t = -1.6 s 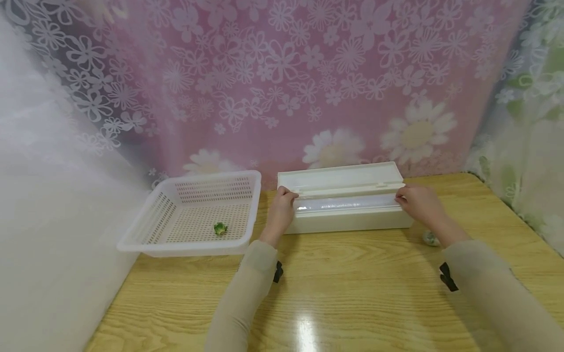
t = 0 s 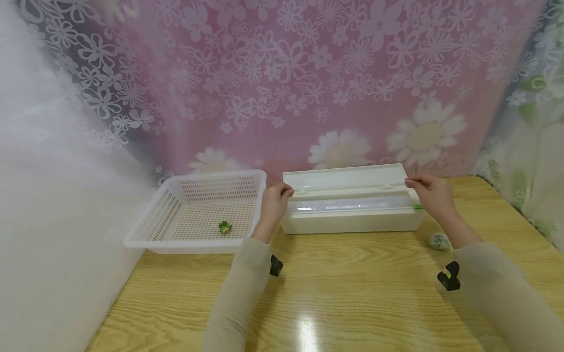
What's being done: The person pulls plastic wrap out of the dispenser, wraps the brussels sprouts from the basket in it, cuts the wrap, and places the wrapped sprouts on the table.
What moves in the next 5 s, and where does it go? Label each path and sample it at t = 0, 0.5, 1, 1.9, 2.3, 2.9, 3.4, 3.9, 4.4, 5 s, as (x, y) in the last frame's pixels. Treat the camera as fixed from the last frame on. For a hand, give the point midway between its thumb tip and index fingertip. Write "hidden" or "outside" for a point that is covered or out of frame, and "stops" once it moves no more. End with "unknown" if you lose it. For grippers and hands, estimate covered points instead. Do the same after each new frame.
clear plastic wrap sheet: (349, 194) (351, 191) (353, 189) (357, 187) (357, 187) (356, 210) (356, 228) (360, 244) (359, 252) (358, 254)
left hand: (299, 190) (297, 185) (295, 182) (291, 177) (290, 179) (295, 211) (296, 242) (301, 268) (303, 286) (304, 288)
right hand: (410, 181) (417, 178) (425, 173) (440, 168) (449, 171) (438, 212) (434, 252) (444, 276) (436, 289) (430, 294)

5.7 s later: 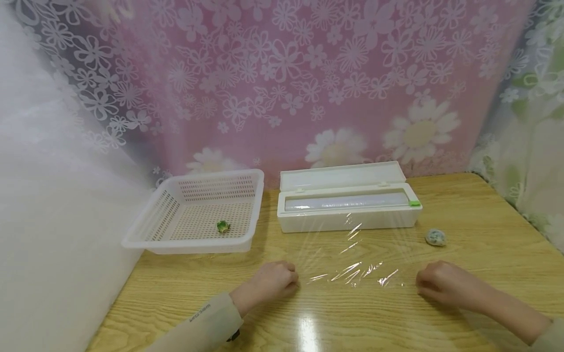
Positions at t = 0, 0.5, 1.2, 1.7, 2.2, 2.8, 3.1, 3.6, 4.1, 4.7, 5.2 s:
left hand: (301, 285) (303, 279) (300, 281) (299, 281) (301, 247) (266, 213) (244, 207) (235, 209) (237, 214) (237, 228) (234, 226)

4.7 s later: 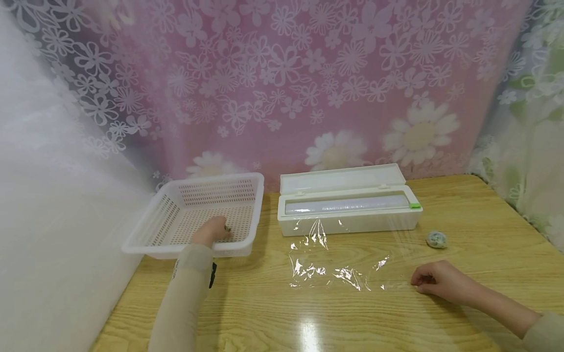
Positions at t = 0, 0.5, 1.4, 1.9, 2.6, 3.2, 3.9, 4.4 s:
green brussels sprout: (227, 232) (227, 230) (237, 211) (267, 208) (317, 228) (345, 247) (347, 257) (346, 258)
left hand: (237, 231) (234, 230) (245, 214) (275, 211) (327, 228) (354, 250) (350, 259) (351, 260)

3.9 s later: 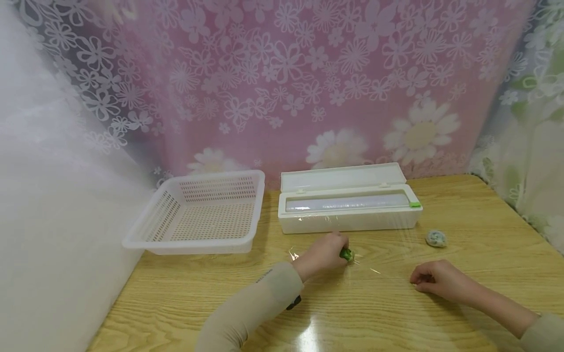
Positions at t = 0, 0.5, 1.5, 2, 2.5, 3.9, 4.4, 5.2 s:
clear plastic wrap sheet: (358, 255) (359, 255) (355, 255) (354, 250) (352, 245) stops
left hand: (350, 256) (351, 258) (340, 263) (333, 274) (335, 283) (321, 250) (307, 240) (316, 247)
right hand: (416, 286) (416, 286) (419, 286) (410, 267) (399, 245) (404, 237) (401, 242) (391, 242)

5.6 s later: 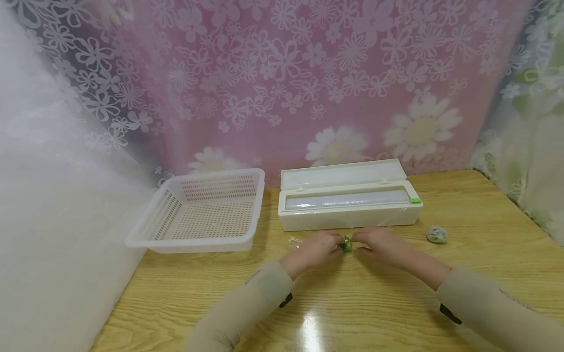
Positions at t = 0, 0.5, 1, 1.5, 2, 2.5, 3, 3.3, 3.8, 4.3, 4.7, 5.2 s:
clear plastic wrap sheet: (351, 240) (347, 236) (345, 234) (348, 234) (351, 233) (354, 236) (318, 244) stops
left hand: (347, 249) (349, 243) (347, 241) (343, 239) (342, 239) (343, 241) (356, 233) (373, 223) (408, 202) (419, 202) (416, 205) (411, 210)
right hand: (360, 246) (351, 243) (350, 238) (357, 239) (381, 235) (384, 233) (407, 199) (409, 198) (410, 198) stops

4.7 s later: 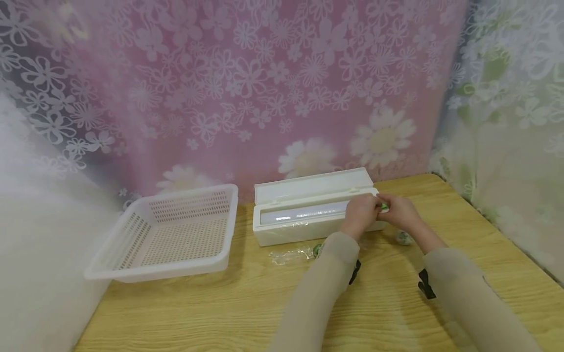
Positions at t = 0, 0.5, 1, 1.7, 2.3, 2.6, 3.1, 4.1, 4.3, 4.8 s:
green slide cutter: (384, 206) (382, 206) (379, 206) (378, 207) (376, 207) (373, 208) (360, 210) (344, 212) (339, 212) (326, 214)
left hand: (384, 209) (380, 214) (378, 215) (376, 214) (375, 215) (371, 214) (357, 215) (339, 217) (335, 217) (323, 219)

